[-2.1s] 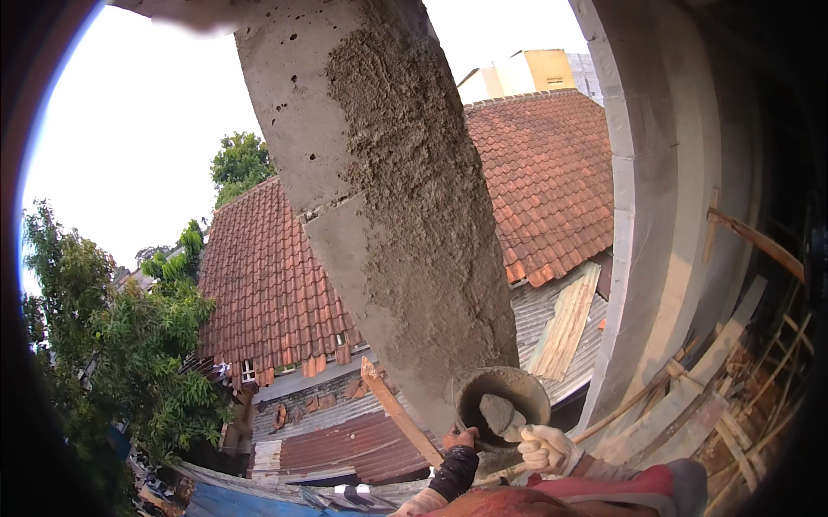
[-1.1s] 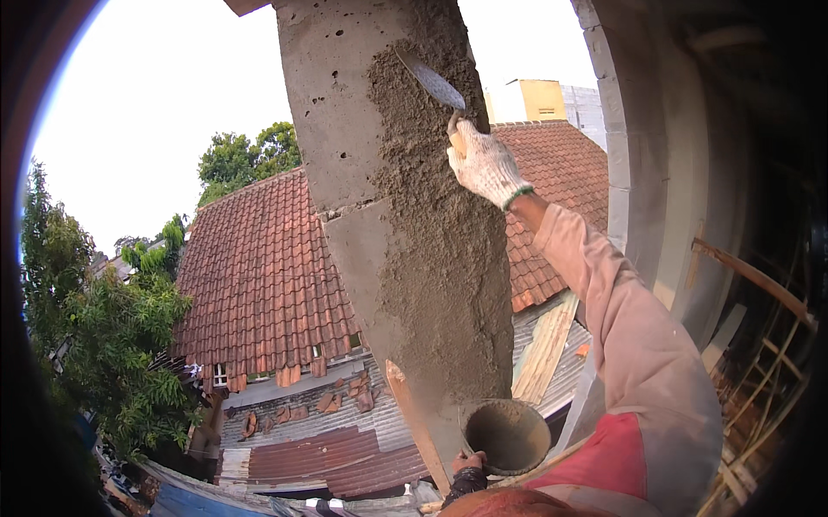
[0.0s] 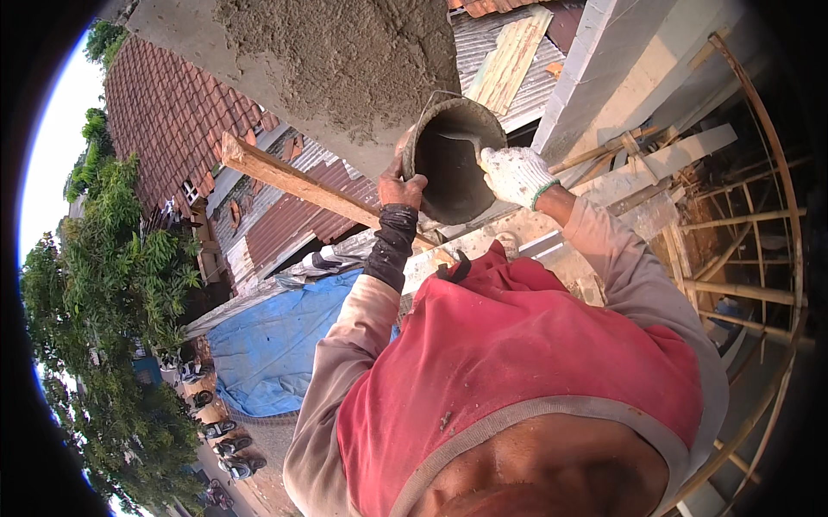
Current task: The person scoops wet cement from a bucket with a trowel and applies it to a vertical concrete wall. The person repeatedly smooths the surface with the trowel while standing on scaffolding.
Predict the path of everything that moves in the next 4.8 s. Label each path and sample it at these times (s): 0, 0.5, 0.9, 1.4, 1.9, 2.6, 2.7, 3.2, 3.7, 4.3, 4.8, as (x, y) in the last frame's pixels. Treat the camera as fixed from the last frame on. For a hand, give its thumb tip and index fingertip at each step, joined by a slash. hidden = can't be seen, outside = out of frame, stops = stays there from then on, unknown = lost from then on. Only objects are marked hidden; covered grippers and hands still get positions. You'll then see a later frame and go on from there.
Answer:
round cement bucket: (453, 160) (461, 148) (449, 152) (448, 158) (446, 162) (471, 154) (465, 154) (459, 147) (445, 158) (440, 174) (476, 169)
pointed steel trowel with wooden handle: (466, 141) (470, 182) (456, 164) outside hidden (484, 163) (468, 171) (446, 179) hidden (346, 41) (485, 162)
left hand: (418, 176)/(414, 153) (422, 181)/(407, 143) (417, 185)/(407, 168) (418, 185)/(410, 174) (421, 187)/(409, 181) (449, 167)/(434, 146) (435, 169)/(419, 147) (423, 178)/(412, 157) (419, 186)/(411, 176) (423, 200)/(410, 193) (433, 182)/(426, 162)
right hand: (492, 178)/(491, 168) (494, 182)/(492, 206) (492, 191)/(483, 206) (501, 57)/(434, 43) unknown

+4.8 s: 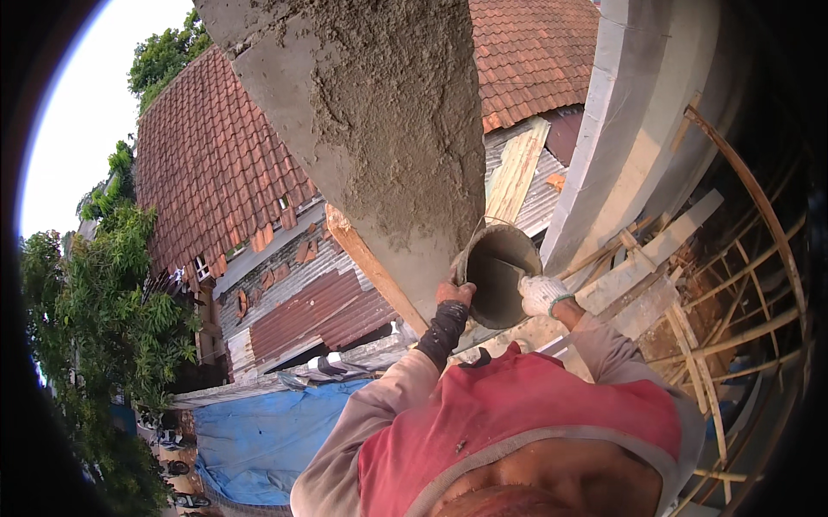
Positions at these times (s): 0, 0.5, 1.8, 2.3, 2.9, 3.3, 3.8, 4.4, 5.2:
round cement bucket: (498, 275) (489, 259) (467, 275) (482, 283) (487, 283) (510, 249) (502, 243) (474, 261) (472, 272)
pointed steel trowel with wooden handle: (508, 268) (480, 284) (479, 239) (234, 157) (604, 83) (529, 222) (498, 265) (490, 190) outside
left hand: (461, 288)/(453, 270) (460, 289)/(448, 256) (448, 304)/(438, 296) (461, 308)/(449, 303) (466, 301)/(454, 296) (479, 267)/(469, 248) (474, 272)/(460, 240) (448, 297)/(435, 289) (454, 303)/(444, 302)
right hand: (525, 307)/(528, 295) (504, 304)/(504, 312) (523, 257)/(522, 241) (377, 105)/(347, 96) (636, 131)/(618, 124) (549, 259)/(548, 254) (532, 280)/(530, 270) (537, 195)/(540, 182) outside/(514, 6)

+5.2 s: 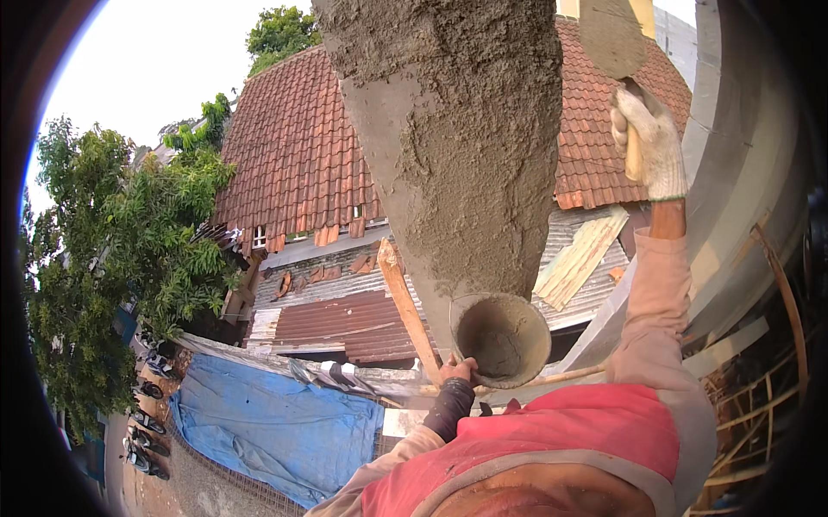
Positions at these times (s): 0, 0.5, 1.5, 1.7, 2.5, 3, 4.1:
round cement bucket: (501, 340) (530, 336) (495, 324) (501, 329) (501, 350) (500, 347) (539, 332)
pointed steel trowel with wooden handle: (613, 43) (553, 340) (517, 302) (604, 168) (458, 134) (467, 48) (570, 310)
left hand: (473, 362)/(465, 358) (497, 344)/(493, 325) (469, 342)/(461, 329) (469, 346)/(457, 330) (470, 362)/(463, 356) (472, 358)/(464, 356) (503, 342)/(503, 329)
right hand: (609, 94)/(602, 99) (566, 368)/(569, 359) (546, 339)/(520, 339) (576, 255)/(569, 226) (483, 218)/(488, 197) (524, 54)/(523, 63) (581, 342)/(581, 333)

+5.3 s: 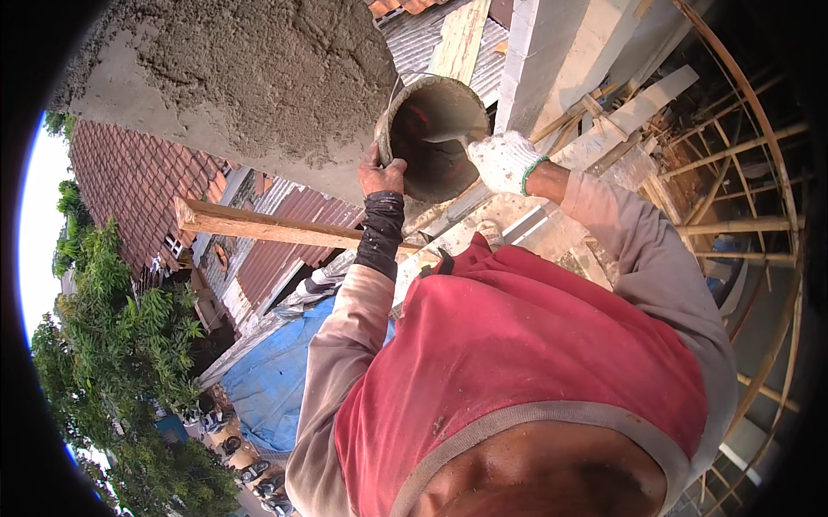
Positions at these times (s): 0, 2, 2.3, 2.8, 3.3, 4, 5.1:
round cement bucket: (433, 138) (415, 167) (415, 169) (434, 180) (414, 174) (493, 164) (502, 163)
pointed steel trowel with wooden handle: (449, 137) hidden (180, 23) hidden (317, 27) (490, 145) (508, 175)
left hand: (397, 159)/(388, 139) (395, 199)/(383, 195) (393, 201)/(384, 201) (408, 206)/(402, 202) (392, 210)/(388, 202) (448, 164)/(459, 143) (464, 172)/(465, 151)

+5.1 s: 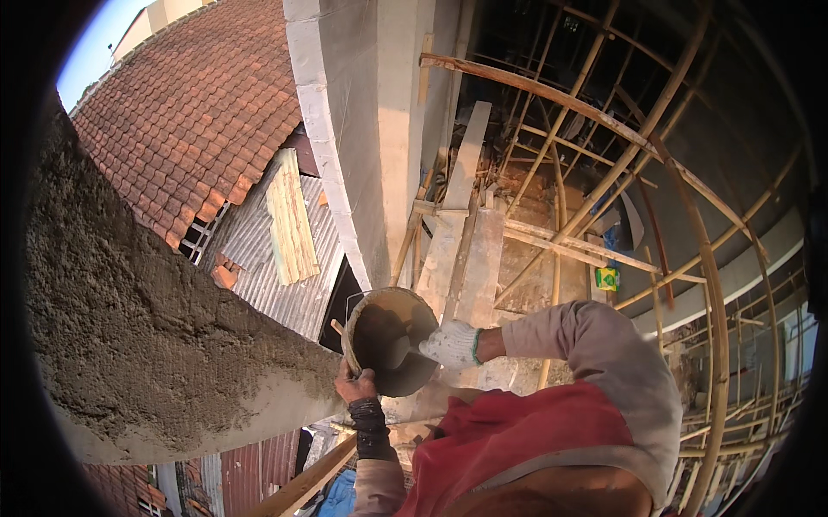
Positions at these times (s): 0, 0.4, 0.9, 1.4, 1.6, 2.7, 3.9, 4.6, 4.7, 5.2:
round cement bucket: (391, 341) (379, 329) (380, 324) (354, 323) (339, 335) (320, 382) (343, 393) (366, 356) stops
pointed steel trowel with wooden handle: (402, 349) (385, 304) (399, 331) (364, 332) (361, 344) (57, 334) (364, 387) (368, 348) (369, 332) (380, 377)
left hand: (367, 370)/(355, 352) (356, 361)/(345, 339) (353, 364)/(336, 329) (338, 371)/(322, 362) (333, 384)/(314, 375) (326, 420)/(305, 420) (333, 427)/(317, 413) (340, 390)/(326, 366) (345, 386)/(330, 363) (346, 404)/(321, 375)
right hand: (440, 356)/(435, 348) (419, 325)/(410, 309) (426, 338)/(422, 350) (419, 357)/(395, 368) (405, 370)/(379, 378) (222, 471)/(155, 414) (406, 400)/(407, 393) (413, 364)/(402, 351) (412, 362)/(399, 346) (405, 375)/(407, 394)

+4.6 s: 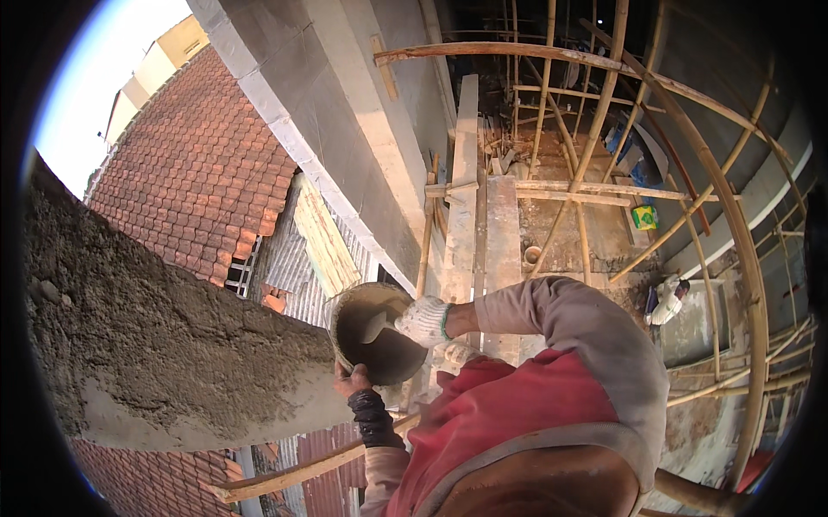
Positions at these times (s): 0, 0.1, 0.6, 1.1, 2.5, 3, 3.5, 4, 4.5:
round cement bucket: (378, 333) (376, 330) (366, 332) (341, 344) (351, 370) (356, 359) (334, 366) (335, 350) (336, 347)
pointed steel trowel with wooden handle: (376, 326) (375, 312) (380, 346) (330, 348) (60, 365) (39, 271) (154, 275) (330, 363) (318, 328)
left hand: (360, 367)/(345, 349) (361, 363)/(347, 345) (355, 375)/(332, 353) (350, 386)/(341, 388) (357, 402)/(348, 403) (357, 390)/(353, 393) (340, 396)/(335, 401) (326, 385)/(312, 375) (328, 383)/(313, 372)
right hand: (419, 333)/(409, 323) (418, 331)/(405, 319) (400, 341)/(409, 359) (384, 352)/(370, 370) (106, 376)/(98, 353) (67, 269)/(78, 255) (212, 281)/(208, 279) (372, 360)/(366, 355) (358, 330)/(353, 320)

